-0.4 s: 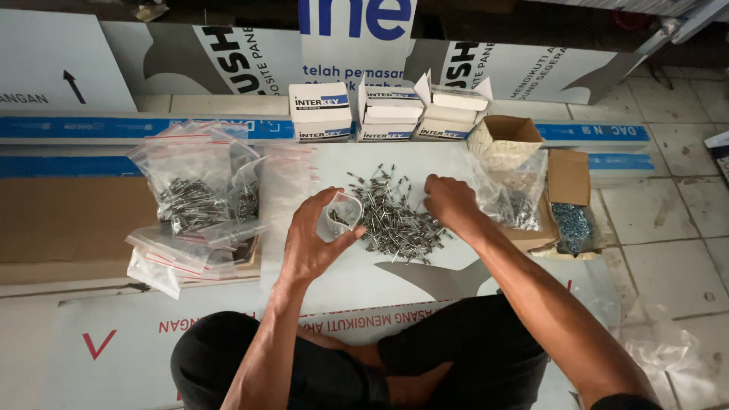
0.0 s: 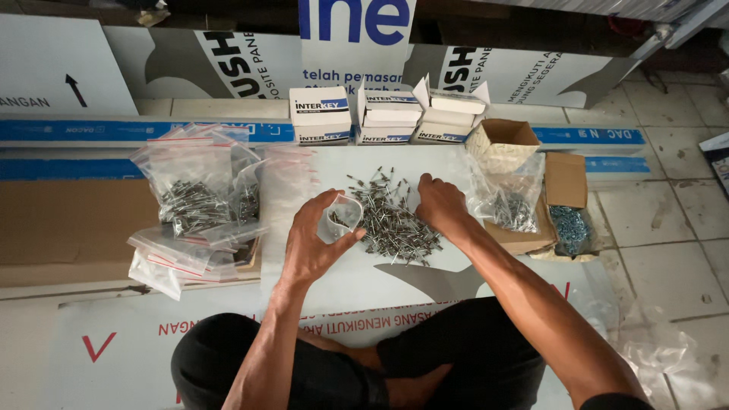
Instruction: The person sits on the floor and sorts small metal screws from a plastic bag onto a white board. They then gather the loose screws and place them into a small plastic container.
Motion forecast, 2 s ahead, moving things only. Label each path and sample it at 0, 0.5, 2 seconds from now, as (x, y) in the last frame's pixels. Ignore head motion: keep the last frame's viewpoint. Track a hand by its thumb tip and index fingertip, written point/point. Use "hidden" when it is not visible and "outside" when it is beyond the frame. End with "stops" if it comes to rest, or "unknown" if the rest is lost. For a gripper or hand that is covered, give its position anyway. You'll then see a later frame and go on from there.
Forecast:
right hand: (420, 209)/(426, 194) (421, 205)/(422, 189) (408, 193)/(408, 186)

